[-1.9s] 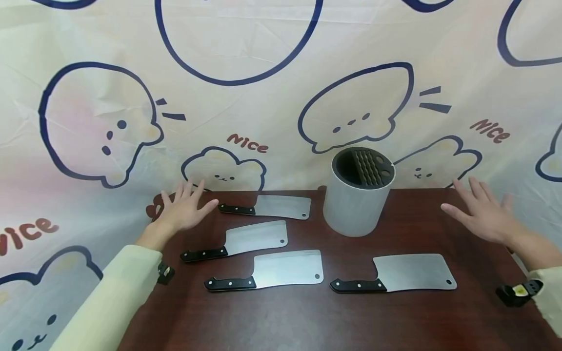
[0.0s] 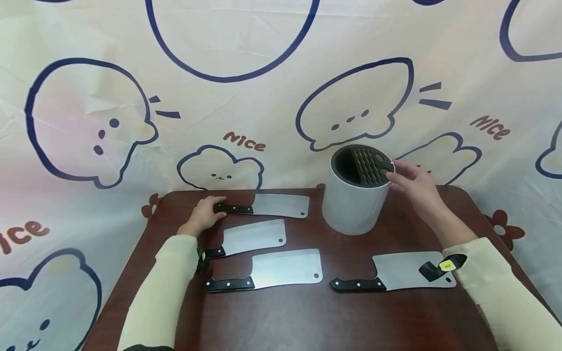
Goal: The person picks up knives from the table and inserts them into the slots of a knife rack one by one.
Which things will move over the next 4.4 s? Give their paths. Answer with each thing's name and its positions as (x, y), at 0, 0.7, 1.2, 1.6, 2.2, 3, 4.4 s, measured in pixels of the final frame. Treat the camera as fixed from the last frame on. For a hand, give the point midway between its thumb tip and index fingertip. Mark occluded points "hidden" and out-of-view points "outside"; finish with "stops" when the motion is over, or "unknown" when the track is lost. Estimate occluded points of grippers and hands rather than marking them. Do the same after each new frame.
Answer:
black-handled steel cleaver: (263, 207) (263, 205) (263, 202) (260, 196) (257, 189) (250, 195) (287, 198)
left hand: (220, 206) (221, 212) (220, 204) (219, 190) (222, 164) (231, 152) (282, 146)
right hand: (383, 167) (384, 167) (383, 167) (384, 166) (384, 166) (384, 167) (383, 151)

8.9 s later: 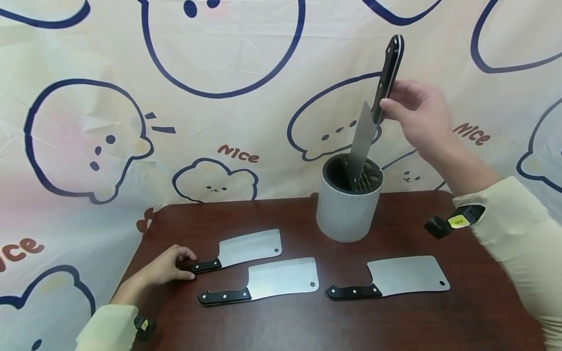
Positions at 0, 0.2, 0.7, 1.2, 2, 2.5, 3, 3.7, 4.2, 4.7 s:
black-handled steel cleaver: (373, 123) (368, 130) (355, 152) (348, 159) (348, 160) (348, 161) (348, 160) (344, 153) stops
black-handled steel cleaver: (231, 255) (231, 255) (230, 254) (230, 247) (227, 235) (225, 231) (219, 228) (221, 228) (243, 222) (268, 216)
left hand: (190, 270) (188, 272) (186, 270) (183, 258) (180, 228) (183, 212) (188, 199) (203, 185) (232, 174) (260, 169)
right hand: (375, 93) (370, 101) (358, 128) (351, 144) (346, 154) (347, 156) (346, 156) (356, 154) (361, 152) (343, 161)

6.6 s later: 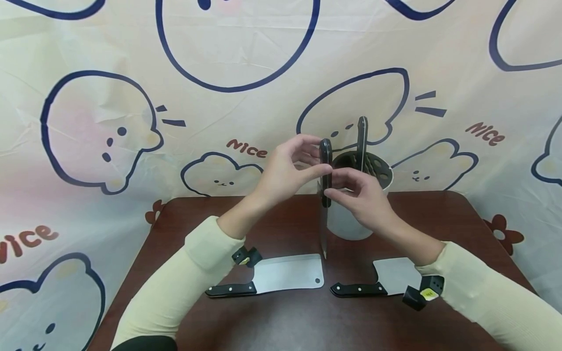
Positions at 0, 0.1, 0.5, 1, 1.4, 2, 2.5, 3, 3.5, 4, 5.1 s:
black-handled steel cleaver: (325, 205) (325, 204) (328, 201) (335, 194) (348, 176) (383, 148) (409, 124) (416, 115) (400, 121) (391, 131) (376, 163)
black-handled steel cleaver: (266, 279) (266, 279) (266, 279) (266, 279) (266, 279) (266, 279) (266, 279) (267, 279) (265, 277) (266, 273) (256, 252)
left hand: (320, 155) (317, 156) (293, 174) (246, 208) (216, 243) (212, 272) (208, 289) (211, 292) (210, 289) (209, 277) (208, 233)
right hand: (321, 184) (321, 184) (326, 179) (335, 169) (351, 147) (393, 115) (423, 93) (430, 81) (408, 90) (396, 105) (376, 145)

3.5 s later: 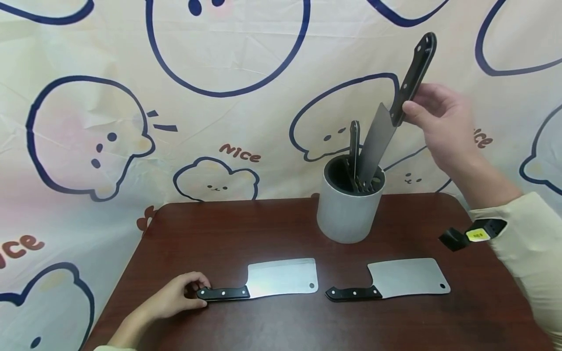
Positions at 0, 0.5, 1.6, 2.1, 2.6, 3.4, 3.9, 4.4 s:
black-handled steel cleaver: (390, 124) (381, 134) (368, 165) (366, 167) (364, 169) (361, 166) stops
black-handled steel cleaver: (259, 283) (260, 278) (249, 257) (240, 254) (232, 248) (227, 242) (240, 235) (263, 228)
left hand: (203, 296) (202, 284) (200, 238) (200, 223) (197, 211) (205, 196) (224, 185) (253, 179)
right hand: (398, 94) (387, 108) (367, 149) (363, 162) (361, 167) (362, 166) (374, 165) (365, 171)

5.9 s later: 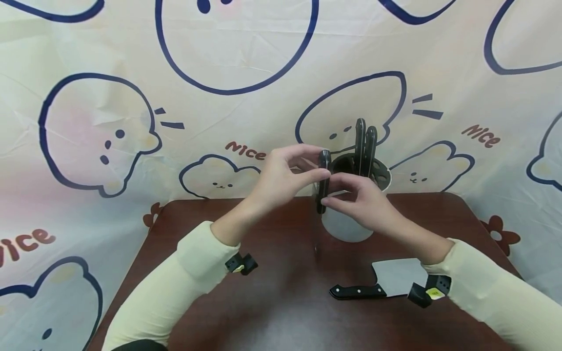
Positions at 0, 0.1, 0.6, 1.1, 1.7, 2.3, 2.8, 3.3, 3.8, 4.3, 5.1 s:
black-handled steel cleaver: (320, 212) (320, 212) (324, 212) (336, 209) (360, 208) (394, 210) (429, 200) (451, 167) (443, 133) (424, 120) (402, 118)
black-handled steel cleaver: (393, 282) (393, 282) (393, 282) (393, 282) (393, 282) (393, 282) (393, 282) (393, 282) (392, 282) (389, 280) (381, 279)
left hand: (321, 163) (322, 162) (323, 161) (298, 165) (289, 201) (317, 247) (336, 275) (349, 298) (346, 295) (341, 290) (333, 268)
right hand: (317, 193) (317, 193) (319, 192) (334, 186) (361, 182) (400, 186) (440, 172) (464, 137) (458, 102) (435, 91) (407, 88)

